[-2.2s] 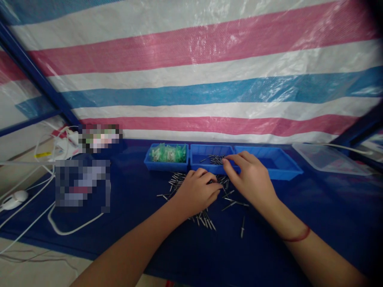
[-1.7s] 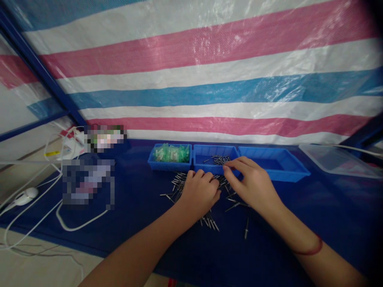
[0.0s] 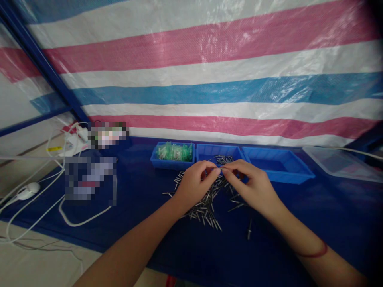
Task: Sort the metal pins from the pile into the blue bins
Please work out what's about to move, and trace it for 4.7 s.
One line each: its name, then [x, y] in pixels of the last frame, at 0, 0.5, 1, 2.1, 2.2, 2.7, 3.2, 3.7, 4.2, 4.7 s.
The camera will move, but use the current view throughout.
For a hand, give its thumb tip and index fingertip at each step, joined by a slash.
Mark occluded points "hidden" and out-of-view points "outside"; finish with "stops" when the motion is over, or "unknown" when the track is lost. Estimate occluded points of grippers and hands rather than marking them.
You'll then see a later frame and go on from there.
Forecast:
left hand: [219, 172]/[218, 171] [226, 186]/[226, 178] [242, 190]/[232, 186] [226, 175]/[224, 177] [227, 176]/[224, 178] [226, 176]/[223, 176] [222, 171]/[222, 172] [234, 185]/[239, 187] [251, 207]/[246, 198] [250, 203]/[249, 197]
right hand: [225, 172]/[221, 172] [234, 160]/[235, 152] [243, 159]/[243, 152] [227, 168]/[227, 176] [226, 169]/[226, 175] [226, 173]/[223, 169] [228, 167]/[226, 168] [247, 157]/[244, 160] [245, 161]/[241, 163] [240, 164]/[236, 167]

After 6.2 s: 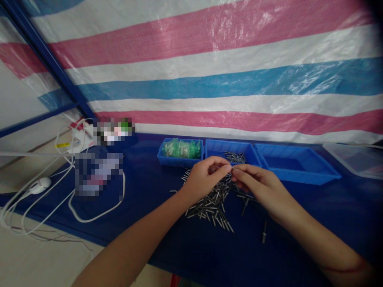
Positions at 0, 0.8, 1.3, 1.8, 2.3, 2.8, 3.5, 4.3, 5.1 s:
metal pin: [232, 167] [235, 156] hidden hidden hidden hidden hidden hidden hidden
left hand: [231, 169]/[231, 167] [227, 169]/[229, 163] [221, 176]/[225, 175] [218, 185]/[225, 187] [214, 200]/[219, 204] [224, 203]/[220, 200] [221, 196]/[219, 198] [235, 182]/[232, 184] [225, 178]/[224, 180]
right hand: [232, 171]/[229, 177] [240, 158]/[241, 154] [244, 167]/[240, 167] [245, 173]/[241, 177] [229, 201]/[223, 204] [229, 198]/[227, 201] [231, 193]/[225, 196] [233, 175]/[232, 177] [233, 175]/[229, 174]

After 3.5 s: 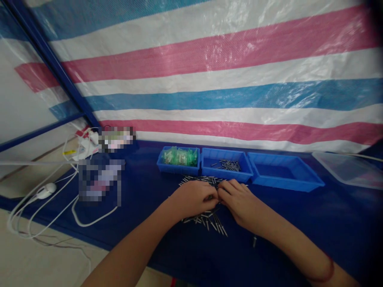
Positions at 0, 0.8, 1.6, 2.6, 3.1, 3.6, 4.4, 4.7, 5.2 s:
left hand: [216, 202]/[214, 204] [227, 189]/[225, 191] [218, 185]/[218, 187] [221, 205]/[218, 203] [220, 203]/[214, 201] [217, 202]/[213, 202] [219, 183]/[220, 187] [224, 187]/[223, 189] [220, 182]/[219, 184]
right hand: [226, 199]/[220, 202] [225, 183]/[224, 184] [226, 183]/[222, 182] [237, 170]/[236, 169] [234, 177]/[230, 176] [231, 179]/[228, 179] [225, 182]/[224, 181] [224, 183]/[222, 183] [226, 184]/[222, 184]

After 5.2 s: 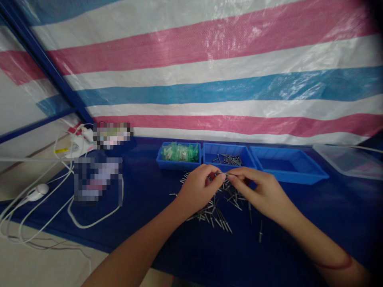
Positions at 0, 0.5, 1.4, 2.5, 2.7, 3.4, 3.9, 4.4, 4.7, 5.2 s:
metal pin: hidden hidden hidden [227, 174] [228, 173] [231, 167] hidden hidden hidden hidden
left hand: [225, 177]/[223, 179] [226, 187]/[227, 186] [237, 200]/[231, 200] [226, 177]/[225, 173] [227, 175]/[226, 176] [228, 178]/[228, 170] [236, 205]/[233, 200] [237, 207]/[230, 200] [233, 202]/[228, 201] [232, 198]/[230, 193]
right hand: [230, 179]/[226, 179] [238, 164]/[241, 166] [239, 171]/[238, 178] [229, 180]/[225, 182] [229, 178]/[225, 180] [237, 169]/[236, 169] [237, 166]/[236, 164] [236, 169]/[234, 171] stops

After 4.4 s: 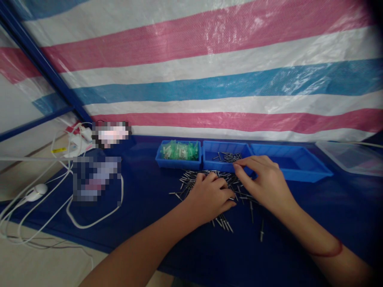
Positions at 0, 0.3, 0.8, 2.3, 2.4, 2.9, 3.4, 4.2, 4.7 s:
left hand: [238, 206]/[231, 199] [234, 200]/[229, 200] [232, 197]/[230, 192] [216, 187]/[218, 185] [217, 187]/[220, 181] [230, 176]/[225, 177] [224, 174]/[225, 174] [225, 189]/[227, 181] [220, 192]/[222, 188]
right hand: [237, 168]/[234, 169] [237, 168]/[234, 170] [236, 169]/[234, 172] [225, 189]/[223, 192] [226, 186]/[224, 190] [227, 176]/[226, 179] [232, 175]/[233, 170] [242, 163]/[240, 164] [243, 178]/[240, 182]

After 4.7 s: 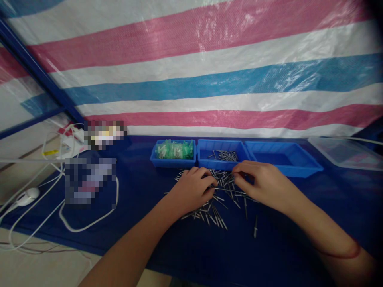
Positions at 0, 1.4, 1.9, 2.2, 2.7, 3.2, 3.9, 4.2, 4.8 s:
left hand: [215, 190]/[216, 186] [215, 191]/[218, 191] [219, 195]/[216, 192] [219, 196]/[216, 192] [212, 192]/[217, 189] [215, 189]/[217, 187] [216, 191]/[218, 188] [220, 188]/[220, 180] [222, 175]/[223, 173]
right hand: [237, 176]/[234, 180] [232, 187]/[229, 188] [233, 187]/[229, 188] [233, 186]/[230, 189] [239, 181]/[232, 183] [235, 179]/[233, 182] [236, 182]/[235, 184] [233, 183]/[232, 185] [222, 179]/[218, 181]

